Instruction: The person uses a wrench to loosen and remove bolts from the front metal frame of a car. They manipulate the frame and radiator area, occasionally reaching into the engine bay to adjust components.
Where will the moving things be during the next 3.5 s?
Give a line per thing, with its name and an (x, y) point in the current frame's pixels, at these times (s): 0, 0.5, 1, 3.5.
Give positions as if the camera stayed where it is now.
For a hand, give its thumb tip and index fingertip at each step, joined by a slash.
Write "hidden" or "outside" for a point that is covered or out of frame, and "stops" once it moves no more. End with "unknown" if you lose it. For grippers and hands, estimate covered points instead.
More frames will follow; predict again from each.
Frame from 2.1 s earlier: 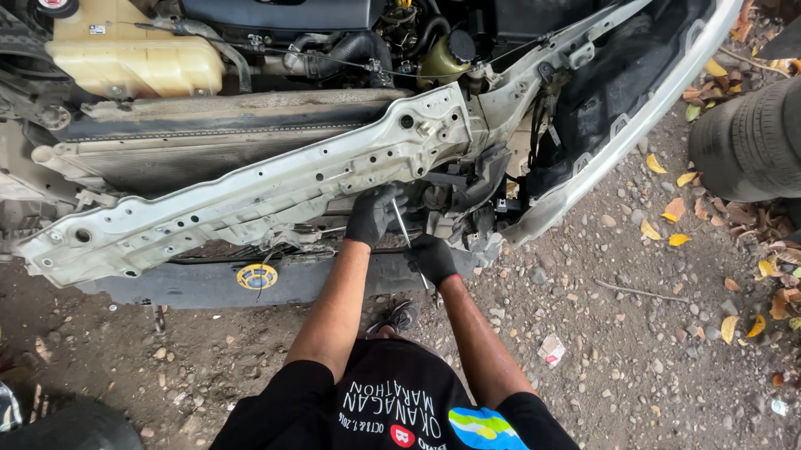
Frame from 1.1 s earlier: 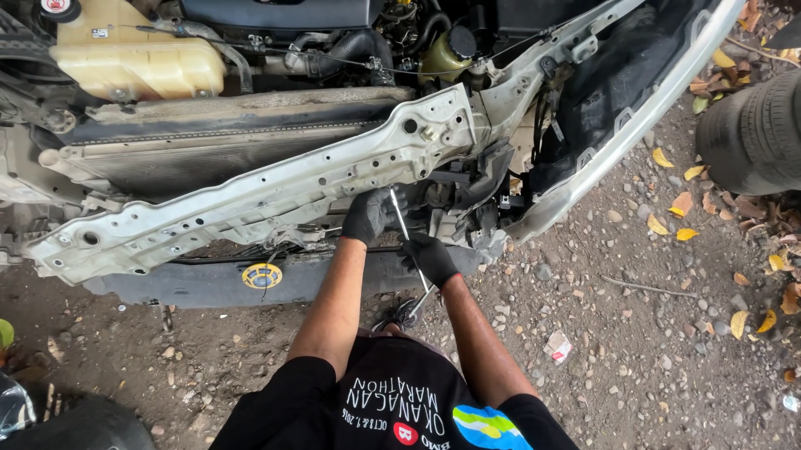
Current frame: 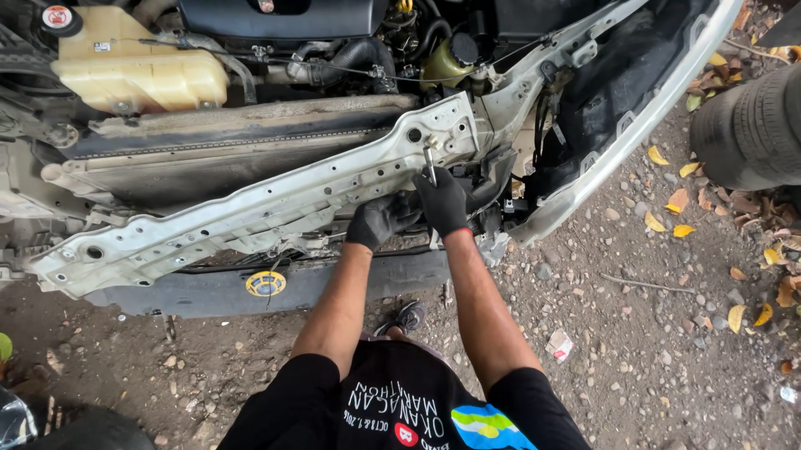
long pale metal radiator support beam: (258, 210) (258, 210) (258, 210) (293, 182)
T-handle socket wrench: (437, 194) (431, 192) (424, 184) (433, 158)
left hand: (392, 196)/(401, 195) (387, 193)/(394, 196) (373, 192)/(380, 191) unknown
right hand: (415, 177)/(425, 172) (407, 168)/(422, 171) (399, 166)/(414, 169) (413, 144)/(431, 147)

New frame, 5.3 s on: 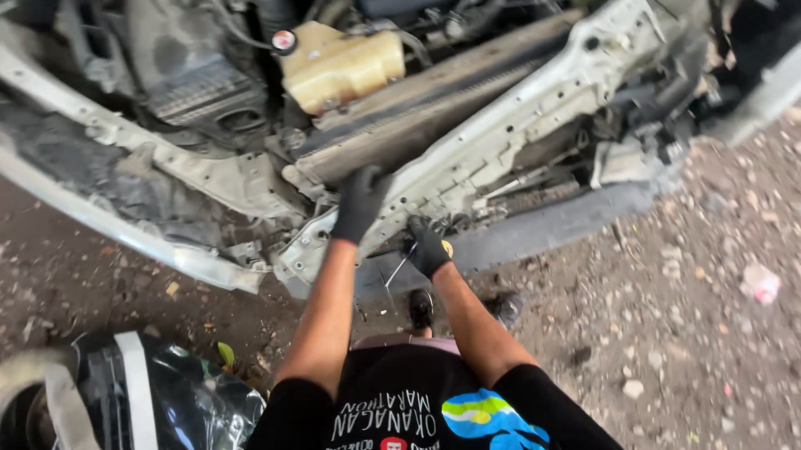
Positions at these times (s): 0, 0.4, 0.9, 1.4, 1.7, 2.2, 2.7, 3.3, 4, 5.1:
long pale metal radiator support beam: (466, 156) (455, 178) (443, 181) (450, 176) (453, 181) (453, 179) (451, 187) (448, 173) (464, 177) (430, 205)
T-handle socket wrench: (411, 254) (420, 267) (424, 270) (427, 263) (427, 266) (428, 267) (433, 279) (428, 266) (410, 282) (390, 261)
left hand: (392, 182)/(383, 178) (308, 277)/(291, 265) (252, 279)/(165, 256) unknown
right hand: (404, 244)/(407, 228) (419, 237)/(411, 250) (423, 232)/(413, 246) (426, 230)/(418, 246) (426, 234)/(415, 245) (428, 236)/(415, 248) (418, 244)/(412, 262) (425, 236)/(419, 249) (431, 225)/(427, 255) (428, 232)/(393, 231)

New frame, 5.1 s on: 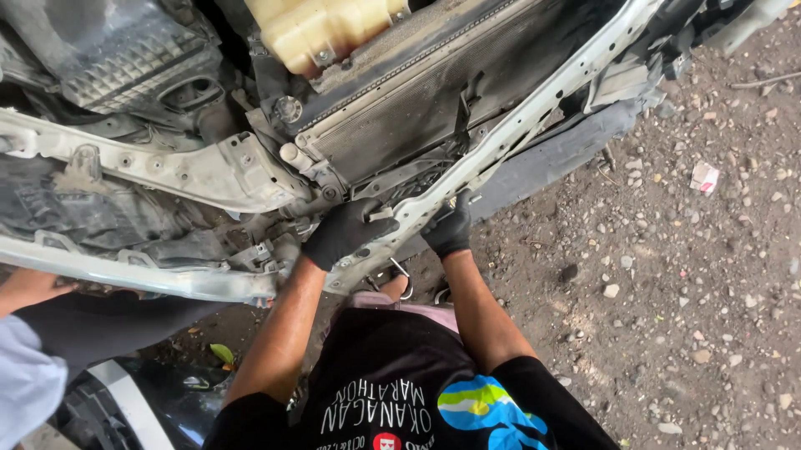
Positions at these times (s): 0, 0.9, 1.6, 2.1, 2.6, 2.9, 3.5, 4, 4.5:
long pale metal radiator support beam: (482, 156) (513, 183) (550, 164) (533, 154) (514, 143) (519, 128) (545, 122) (546, 132) (544, 143)
T-handle socket wrench: (436, 225) (474, 237) (525, 233) (533, 212) (514, 195) (524, 191) (545, 184) (551, 177) (557, 179)
left hand: (395, 224)/(386, 207) (379, 228)/(367, 197) (512, 238)/(499, 207) (490, 213)/(476, 205) (477, 205)/(464, 202) (510, 202)/(487, 192) (460, 159)/(439, 149) (471, 164)/(451, 142) (469, 167)/(451, 152)
right hand: (470, 186)/(432, 192) (451, 227)/(453, 216) (508, 219)/(503, 200) (524, 208)/(510, 195) (507, 198)/(498, 202) (512, 180)/(507, 187) (524, 173)/(512, 180) (533, 162)/(536, 186) (539, 158)/(534, 180)

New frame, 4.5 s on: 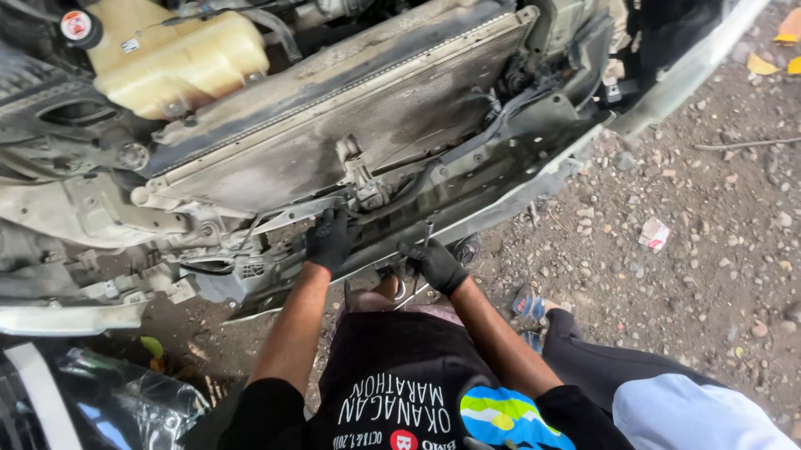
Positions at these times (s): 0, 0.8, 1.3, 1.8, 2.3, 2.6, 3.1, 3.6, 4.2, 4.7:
long pale metal radiator support beam: (428, 219) (428, 218) (428, 212) (431, 207) (423, 215) (422, 218) (417, 214) (419, 213) (412, 197) (401, 182)
T-handle socket wrench: (421, 265) (423, 266) (423, 261) (424, 255) (428, 259) (428, 259) (425, 259) (426, 254) (488, 277) outside
left hand: (359, 229)/(345, 210) (362, 240)/(350, 226) (358, 240)/(355, 227) (353, 242)/(354, 237) (362, 240)/(358, 236) (359, 240)/(357, 233) (360, 236)/(360, 229) (368, 234)/(362, 229) (352, 228)/(339, 224) (353, 216)/(335, 216)
right hand: (402, 243)/(402, 261) (406, 244)/(408, 261) (406, 248)/(398, 247) (402, 229)/(400, 253) (405, 230)/(400, 252) (405, 232)/(400, 251) (401, 234)/(397, 254) (401, 230)/(398, 253) (417, 248)/(411, 237) (583, 362)/(596, 329)

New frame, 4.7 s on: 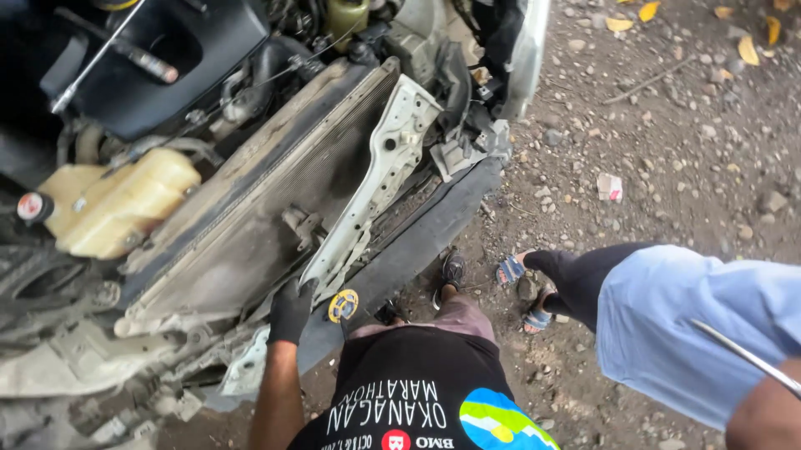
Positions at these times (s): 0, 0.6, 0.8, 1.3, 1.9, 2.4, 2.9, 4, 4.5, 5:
long pale metal radiator support beam: (344, 238) (344, 250) (346, 249) (343, 225) (313, 227) (295, 241) (275, 262) (281, 215) (326, 245) (341, 248)
T-handle socket wrench: (748, 359) (507, 244) (435, 256) (389, 244) (367, 238) (361, 236) (371, 283) (424, 287) (402, 168) (402, 196)
left hand: (315, 283)/(301, 292) (321, 307)/(305, 304) (320, 316)/(306, 317) (307, 265)/(290, 270) (319, 405)/(324, 386) (246, 372)/(250, 346) (226, 373)/(232, 354) (201, 354)/(204, 349) (247, 392)/(254, 363) (286, 387)/(289, 364)
right hand: (541, 296)/(536, 265) (475, 229)/(464, 234) (416, 235)/(403, 245) (380, 214)/(374, 242) (361, 189)/(345, 209) (350, 193)/(353, 222) (333, 284)/(339, 285) (421, 301)/(425, 312) (391, 204)/(379, 193) (385, 197)/(382, 209)

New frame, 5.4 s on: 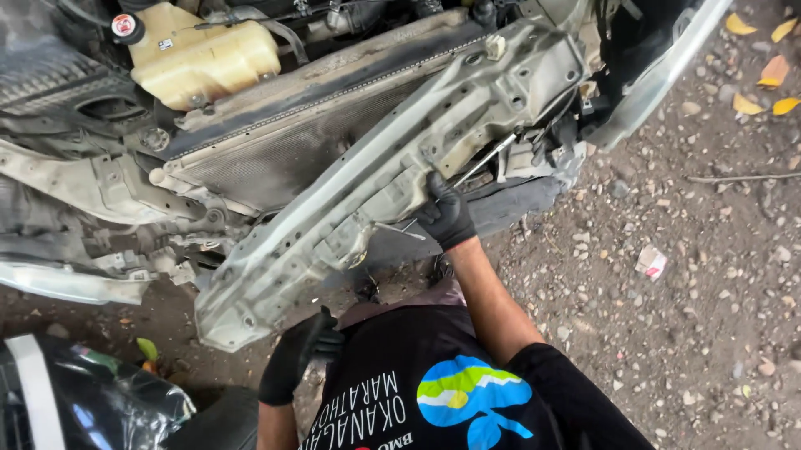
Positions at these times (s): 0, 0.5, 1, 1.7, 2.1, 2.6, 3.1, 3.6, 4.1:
long pale metal radiator support beam: (390, 181) (423, 180) (428, 222) (427, 236) (424, 229) (400, 226) (397, 231) (397, 237) (386, 245)
T-handle socket wrench: (457, 184) (449, 221) (442, 253) hidden hidden (492, 246) (467, 268) (480, 264) (518, 278)
left hand: (300, 312)/(322, 310) (354, 208)/(337, 188) (367, 252)/(356, 240) (392, 273)/(390, 274) (388, 259)/(390, 259) (380, 252)/(380, 249) (376, 257)/(374, 250) (329, 257)/(338, 248) (351, 272)/(350, 261)
right hand: (439, 171)/(428, 169) (468, 202)/(445, 190) (448, 228)/(446, 224) (436, 237)/(434, 221) (437, 241)/(438, 237) (482, 232)/(473, 230) (468, 229)/(467, 228) (474, 229)/(473, 229) (517, 252)/(505, 266)

